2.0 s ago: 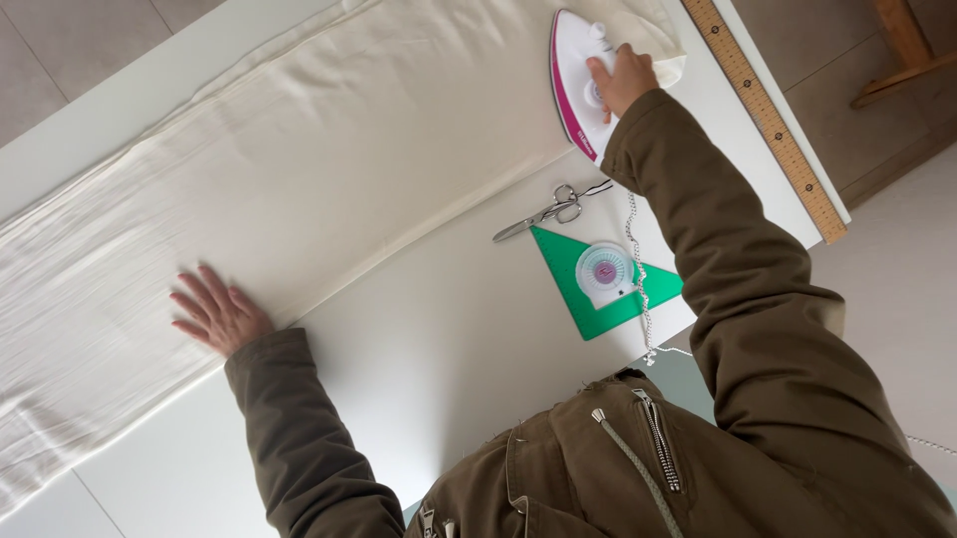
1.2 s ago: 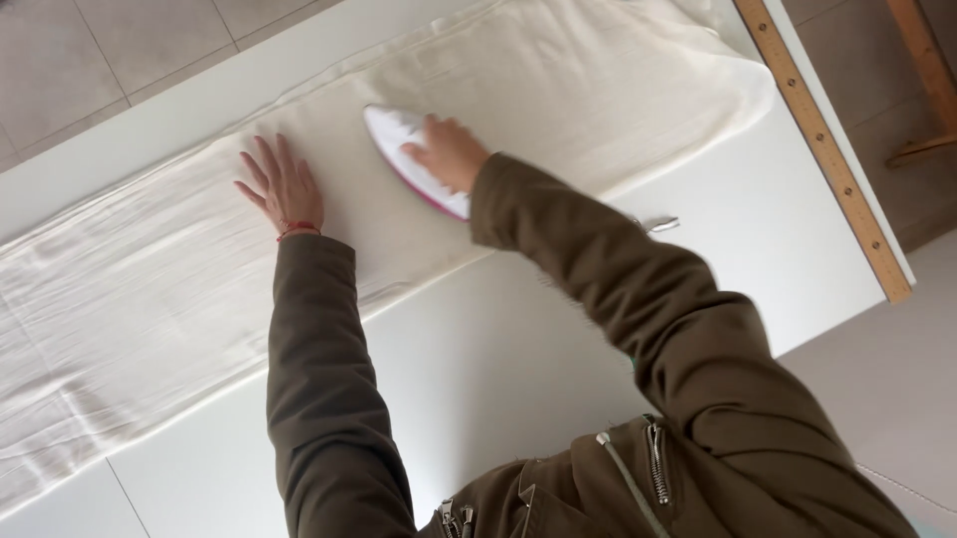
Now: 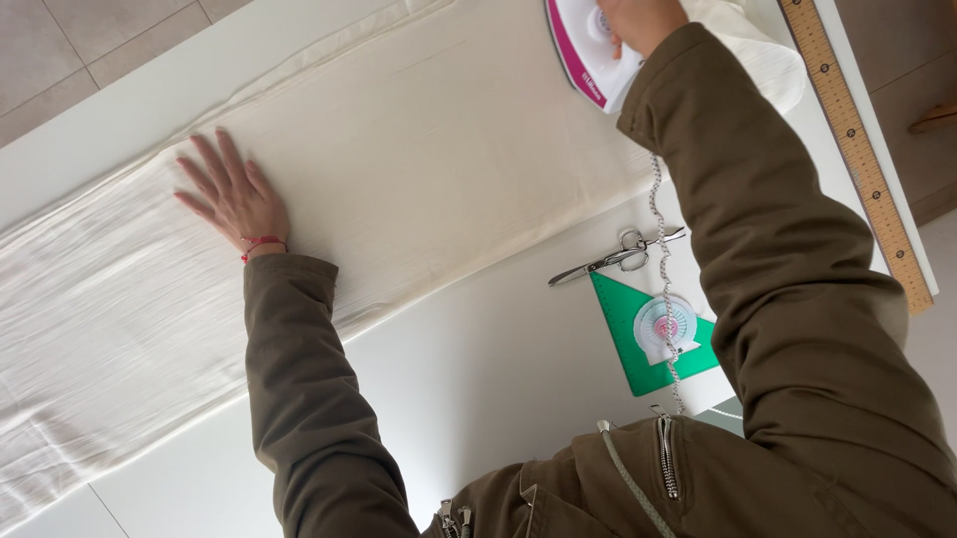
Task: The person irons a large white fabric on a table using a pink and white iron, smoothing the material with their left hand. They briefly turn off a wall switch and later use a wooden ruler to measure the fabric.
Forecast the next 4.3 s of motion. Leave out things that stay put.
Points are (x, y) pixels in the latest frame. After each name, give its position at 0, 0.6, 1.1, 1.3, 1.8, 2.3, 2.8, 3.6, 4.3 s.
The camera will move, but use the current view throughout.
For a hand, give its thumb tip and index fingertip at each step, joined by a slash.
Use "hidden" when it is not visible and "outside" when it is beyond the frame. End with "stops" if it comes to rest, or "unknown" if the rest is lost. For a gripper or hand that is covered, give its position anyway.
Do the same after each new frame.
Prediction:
pink and white iron: (589, 45) (498, 112) (593, 55) (620, 40) (462, 186) (614, 107) (566, 98) (478, 103) (734, 249)
left hand: (246, 163)/(217, 128) (360, 129)/(343, 92) (388, 119)/(376, 79) (383, 127)/(372, 89) (390, 202)/(365, 168) (388, 200)/(367, 167) (389, 198)/(360, 169) (314, 195)/(290, 160) (367, 48)/(410, 16)
right hand: outside/(605, 16) (490, 91)/(514, 89) outside/(605, 16) (641, 1)/(638, 32) (456, 190)/(480, 171) (619, 85)/(635, 90) (564, 77)/(582, 78) (469, 80)/(496, 86) (760, 285)/(771, 283)

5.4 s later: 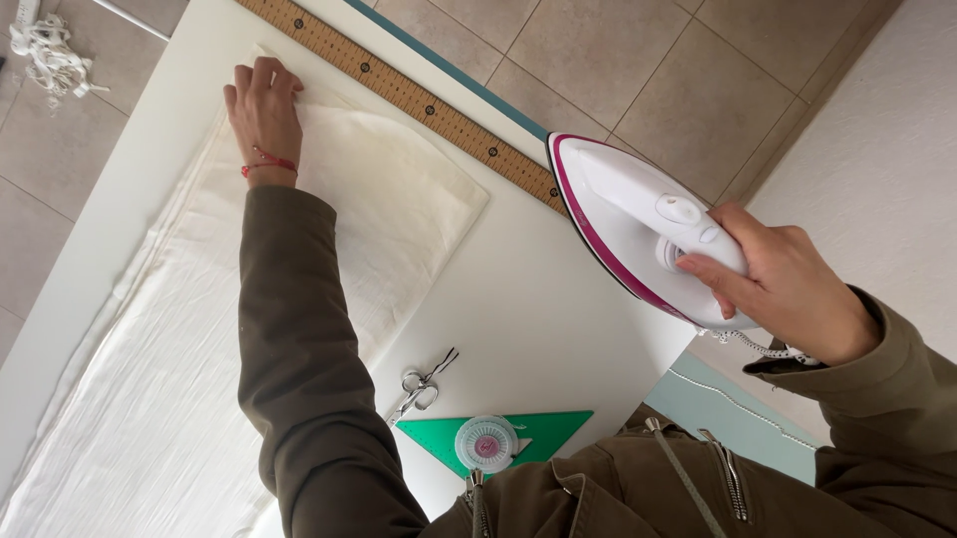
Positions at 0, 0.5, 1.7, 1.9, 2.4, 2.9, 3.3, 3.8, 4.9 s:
pink and white iron: (646, 232) (650, 232) (650, 254) (644, 205) (336, 200) (290, 165) (371, 52) (341, 183) (316, 255)
small blue tailor's chalk: hidden (295, 79) (323, 52) (496, 212) (512, 208) (529, 203) (542, 200) stops
left hand: (281, 93)/(295, 89) (286, 93)/(288, 95) (321, 65)/(314, 55) (476, 217)/(481, 210) (233, 262)/(215, 244) (226, 240)/(191, 213) (222, 238)/(189, 211) (240, 248)/(205, 224) (294, 300)/(254, 286)
right hand: (678, 264)/(696, 240) (681, 268)/(697, 239) (679, 279)/(698, 267) (674, 231)/(691, 218) (321, 200)/(355, 179) (270, 158)/(297, 134) outside/(373, 26) (329, 179)/(348, 156) (300, 254)/(331, 239)

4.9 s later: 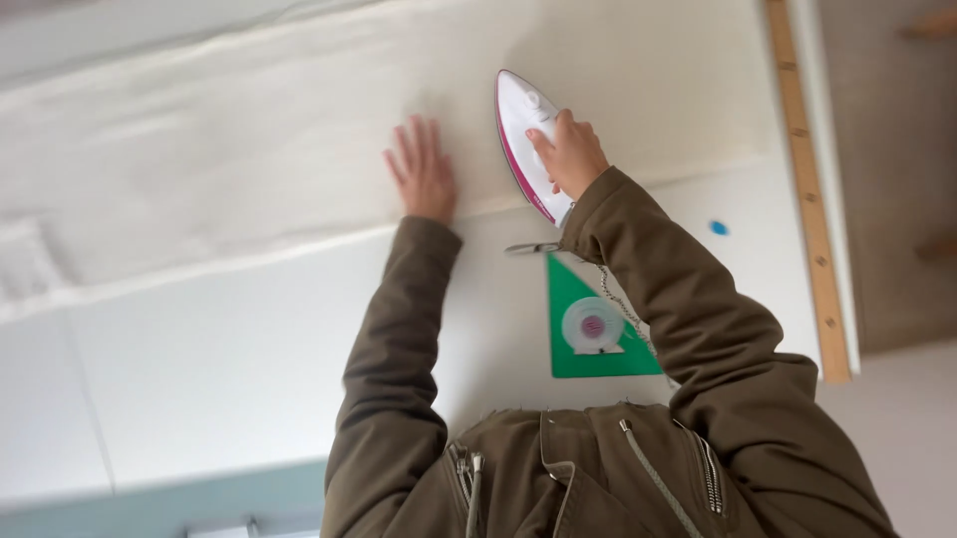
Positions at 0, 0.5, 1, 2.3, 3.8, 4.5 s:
pink and white iron: (532, 143) (559, 151) (642, 156) (717, 503) (733, 508) outside
left hand: (444, 160)/(432, 122) (402, 183)/(386, 148) (358, 186)/(328, 156) outside outside outside
right hand: (528, 133)/(552, 143) (564, 136)/(579, 141) (667, 138)/(666, 150) (715, 522)/(723, 497) (723, 530)/(730, 510) outside

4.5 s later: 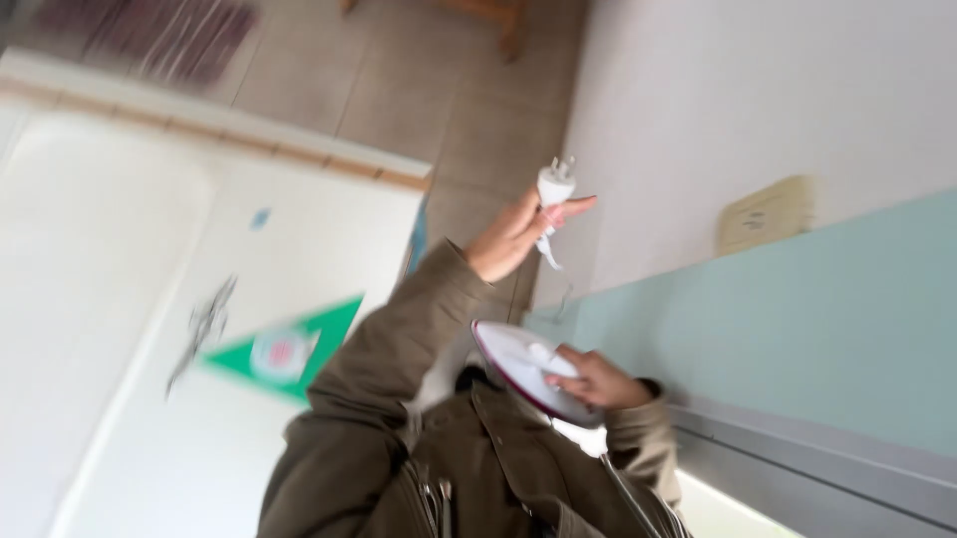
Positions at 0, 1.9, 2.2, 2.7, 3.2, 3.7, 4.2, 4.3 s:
pink and white iron: (531, 369) hidden (124, 517) (96, 534) (144, 466) (220, 368) (271, 284) (263, 281)
white plug of the iron's cord: (555, 184) outside outside outside stops
left hand: (550, 217)/(563, 191) outside outside outside outside outside outside outside

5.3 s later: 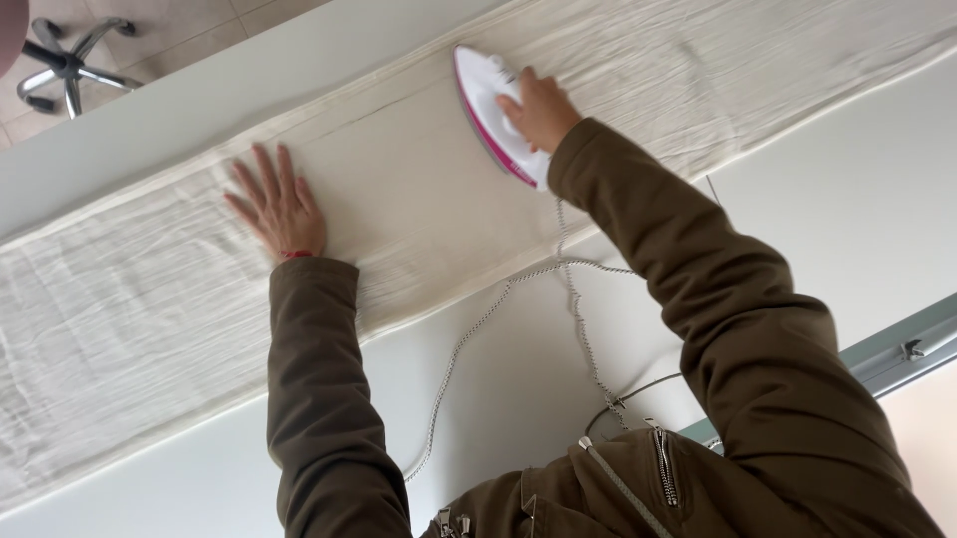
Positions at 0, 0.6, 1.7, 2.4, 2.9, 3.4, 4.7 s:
pink and white iron: (499, 117) (651, 54) (643, 140) (615, 252) (467, 271) (354, 310) (587, 158)
left hand: (297, 178)/(281, 143) (278, 182)/(262, 148) (401, 242)/(375, 208) (456, 337)/(434, 296) (473, 378)/(451, 339) (267, 323)/(251, 298) (237, 304)/(223, 274)
right hand: (498, 100)/(519, 90) (664, 9)/(674, 12) (652, 126)/(668, 120) (628, 253)/(635, 242) (471, 273)/(488, 264) (342, 308)/(364, 299) (592, 146)/(612, 149)

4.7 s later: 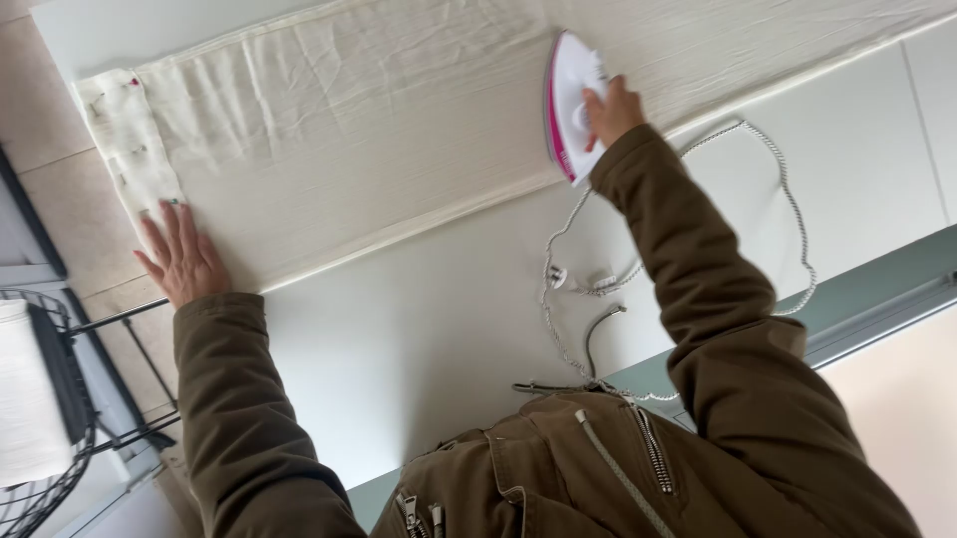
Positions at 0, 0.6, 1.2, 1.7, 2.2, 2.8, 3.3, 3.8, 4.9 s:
pink and white iron: (576, 105) (345, 148) (389, 92) (543, 33) (347, 127) (401, 73) (561, 53) (381, 157) (631, 96)
left hand: (200, 238)/(183, 205) (251, 138)/(238, 103) (173, 128)/(150, 87) (83, 190)/(57, 153) (197, 138)/(178, 101) (120, 146)/(93, 103) (82, 203)/(48, 161) (207, 167)/(183, 130) (214, 205)/(192, 170)
right hand: (582, 91)/(600, 97) (337, 135)/(362, 123) (381, 80)/(408, 62) outside (340, 109)/(364, 78) (398, 59)/(420, 34) (568, 14)/(565, 26) (384, 148)/(405, 130) (644, 76)/(652, 82)

